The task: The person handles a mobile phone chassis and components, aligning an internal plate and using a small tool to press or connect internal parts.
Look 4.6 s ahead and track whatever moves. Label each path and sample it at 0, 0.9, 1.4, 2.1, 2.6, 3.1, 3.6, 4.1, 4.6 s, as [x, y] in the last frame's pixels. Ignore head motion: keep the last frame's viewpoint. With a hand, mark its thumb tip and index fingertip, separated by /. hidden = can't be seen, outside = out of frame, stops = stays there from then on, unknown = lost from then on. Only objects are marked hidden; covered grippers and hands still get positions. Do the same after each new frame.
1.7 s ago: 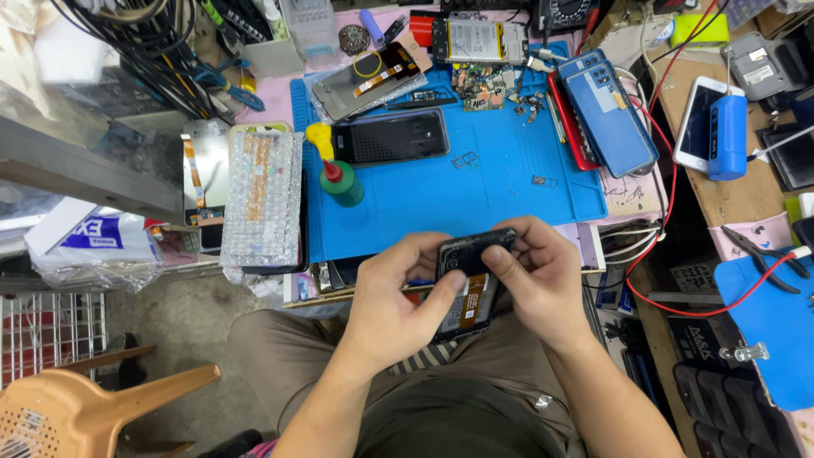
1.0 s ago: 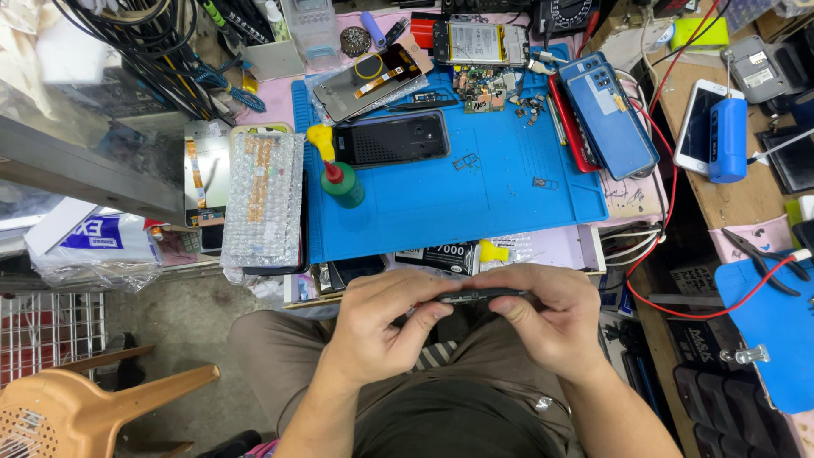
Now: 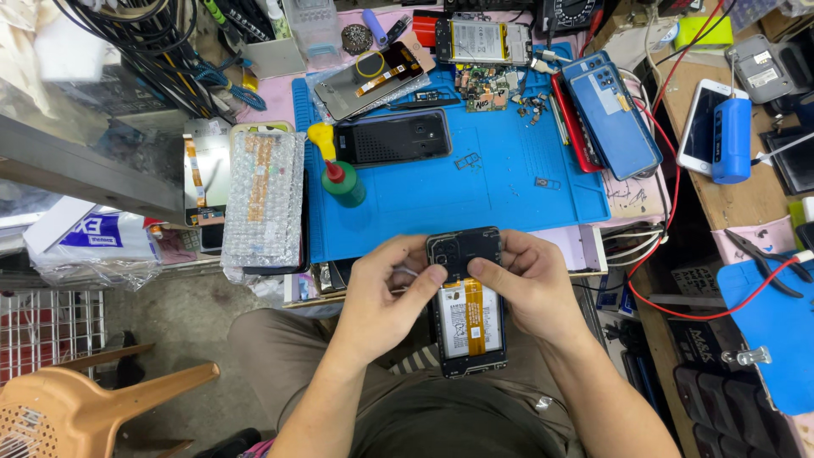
opened black smartphone: [467, 303] [482, 296] [452, 221] [452, 224] [464, 220] [455, 220] stops
shallow white drawer: [413, 274] [413, 274] [413, 274] [413, 274] [413, 274] [413, 274] [456, 270] [453, 273] [448, 269]
left hand: [434, 264]/[439, 256] [434, 312]/[440, 241] [416, 251]/[409, 188] [417, 260]/[411, 196] [421, 253]/[414, 190] [413, 250]/[402, 189] [416, 257]/[406, 197] stops
right hand: [476, 265]/[468, 246] [454, 282]/[436, 250] [423, 218]/[413, 165] [468, 210]/[467, 185] [754, 275]/[775, 261] [695, 282]/[705, 268] [512, 289]/[505, 280] [513, 299]/[505, 289] [498, 265]/[496, 251]

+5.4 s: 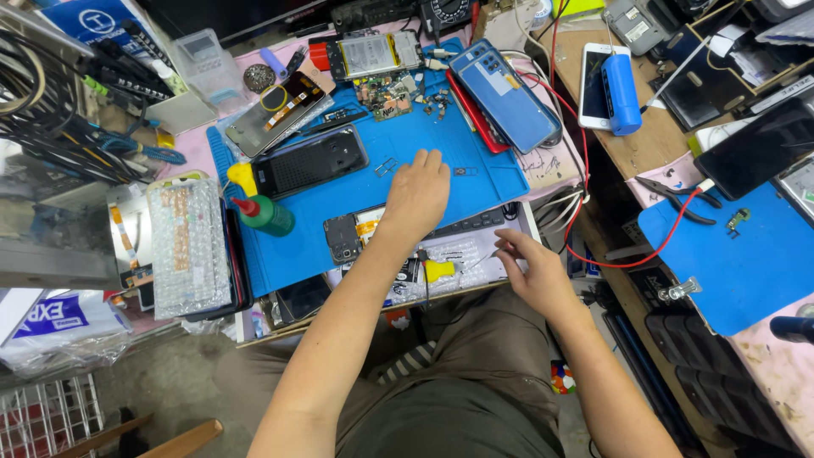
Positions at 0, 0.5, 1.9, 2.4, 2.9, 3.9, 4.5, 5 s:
gray precision screwdriver with red cap: [506, 252] [480, 245] [403, 282] [383, 295] [391, 290] [336, 216] hidden hidden
left hand: [437, 189]/[438, 184] [371, 244]/[359, 224] [341, 293]/[342, 282] [338, 287]/[338, 277] [343, 290]/[344, 280] [321, 251]/[326, 210] [343, 231]/[331, 217] [345, 228]/[332, 221]
right hand: [501, 257]/[503, 237] [491, 247]/[503, 221] [420, 285]/[436, 262] [396, 300]/[409, 290] [405, 292]/[413, 271] [342, 218]/[325, 199] [309, 229]/[329, 216] [336, 229]/[326, 217]

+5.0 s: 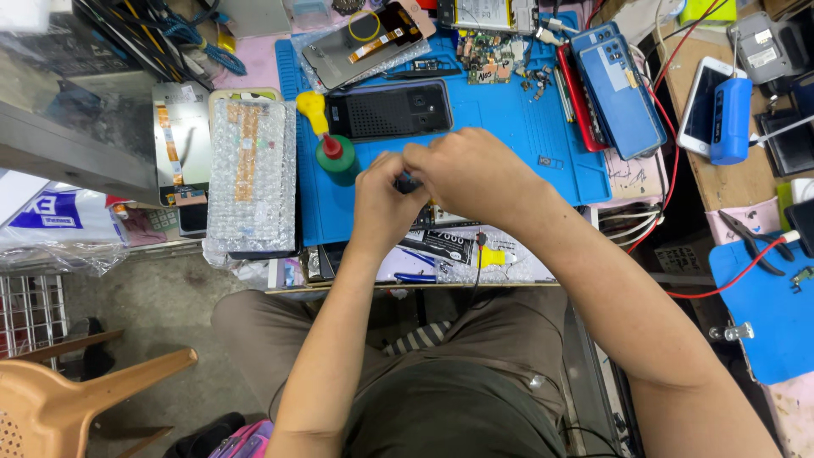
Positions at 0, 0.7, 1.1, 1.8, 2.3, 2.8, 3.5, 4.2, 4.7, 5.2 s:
gray precision screwdriver with red cap: hidden hidden hidden hidden [450, 160] [563, 203] [545, 196] [497, 206] [485, 210] [486, 207]
left hand: [428, 187]/[418, 176] [426, 209]/[417, 180] [433, 231]/[419, 181] [433, 228]/[418, 189] [434, 230]/[422, 180] [434, 235]/[430, 193] [448, 217]/[448, 186] [439, 199]/[437, 195] [429, 209]/[430, 205] [428, 214]/[429, 211]
right hand: [429, 187]/[424, 171] [432, 194]/[411, 172] [434, 189]/[416, 179] [432, 201]/[426, 189] [459, 165]/[456, 154] [566, 204]/[575, 197] [542, 198]/[548, 190] [501, 213]/[504, 203] [493, 220]/[493, 209] [481, 218]/[491, 183]

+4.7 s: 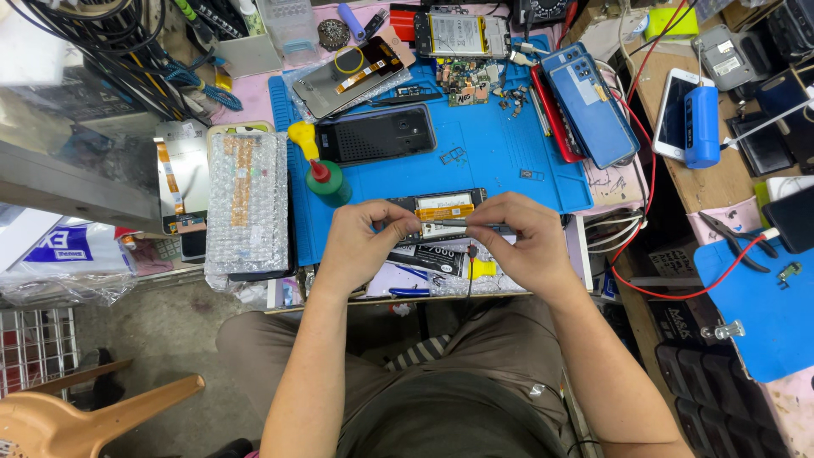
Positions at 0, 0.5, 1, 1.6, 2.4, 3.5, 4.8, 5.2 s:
gray precision screwdriver with red cap: [466, 223] [465, 220] [464, 213] [455, 212] [463, 192] [415, 188] hidden hidden
left hand: [414, 224]/[415, 221] [414, 229]/[416, 226] [406, 214]/[410, 214] [392, 206]/[404, 205] [403, 203]/[416, 199] [406, 230]/[398, 207] [412, 244]/[399, 203] [410, 241]/[407, 203]
right hand: [473, 232]/[472, 222] [461, 230]/[468, 198] [461, 221]/[471, 191] [449, 218]/[463, 202] [452, 201]/[486, 172] [410, 190]/[424, 174] [401, 191]/[400, 172] [418, 191]/[411, 181]

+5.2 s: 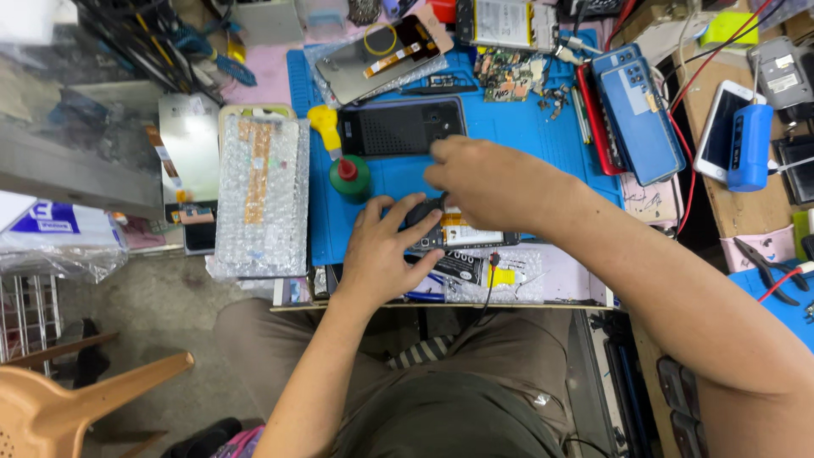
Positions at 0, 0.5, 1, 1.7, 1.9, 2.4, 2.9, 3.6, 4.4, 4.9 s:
gray precision screwdriver with red cap: hidden hidden [584, 199] [586, 194] [586, 194] [535, 224] [495, 240] [477, 232] [468, 254] [443, 246]
left hand: [438, 253]/[439, 213] [441, 257]/[439, 216] [443, 259]/[442, 219] [441, 256]/[435, 209] [438, 253]/[435, 210] [469, 239]/[467, 217] [442, 232]/[445, 228] [441, 255]/[444, 228] [433, 263]/[430, 206] [431, 260]/[438, 229]
right hand: [455, 202]/[447, 190] [450, 196]/[453, 185] [577, 199]/[579, 191] [582, 193]/[582, 186] [583, 193]/[584, 186] [531, 228]/[533, 221] [503, 245]/[499, 231] [473, 239]/[475, 223] [449, 256]/[471, 243] [450, 252]/[452, 238]

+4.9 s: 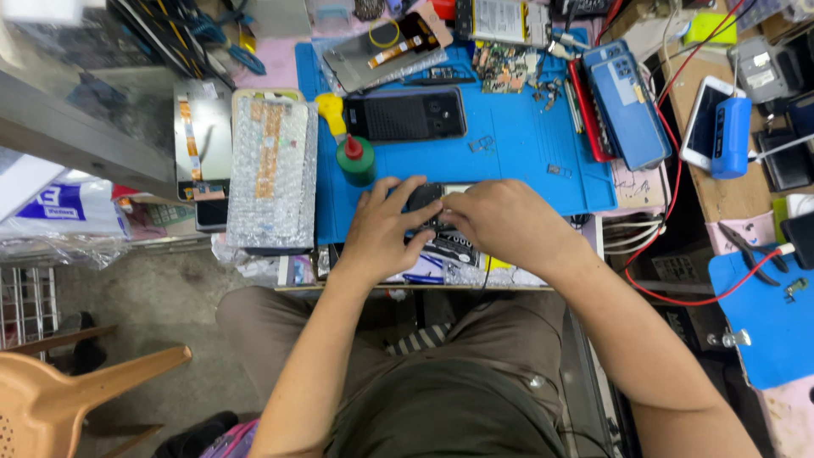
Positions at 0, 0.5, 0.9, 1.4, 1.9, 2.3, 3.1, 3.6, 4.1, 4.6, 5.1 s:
opened black smartphone: [443, 205] [443, 205] [443, 205] [443, 205] [443, 205] [443, 205] [460, 168] [449, 185] [446, 190] [447, 239] [512, 225]
gray precision screwdriver with red cap: [443, 219] hidden hidden hidden [561, 225] [574, 236] [603, 259] stops
black charging cable: [488, 267] [488, 267] [488, 267] [488, 267] [488, 267] [488, 267] [539, 249] [578, 244] [574, 260] [559, 333] [563, 305]
left hand: [430, 240]/[437, 209] [431, 237]/[435, 211] [430, 239]/[433, 213] [429, 240]/[433, 213] [430, 245]/[439, 209] [428, 243]/[444, 200] [451, 166]/[449, 151] [433, 151]/[444, 144] [443, 159]/[441, 138] [459, 208]/[461, 183] [474, 172]/[473, 153]
right hand: [449, 227]/[450, 214] [450, 231]/[445, 207] [449, 230]/[439, 211] [457, 231]/[441, 212] [546, 233]/[552, 224] [539, 258]/[546, 250] [519, 252]/[514, 242] [545, 250]/[528, 235] [537, 256]/[517, 247] [545, 292]/[492, 243] [580, 226]/[508, 212]

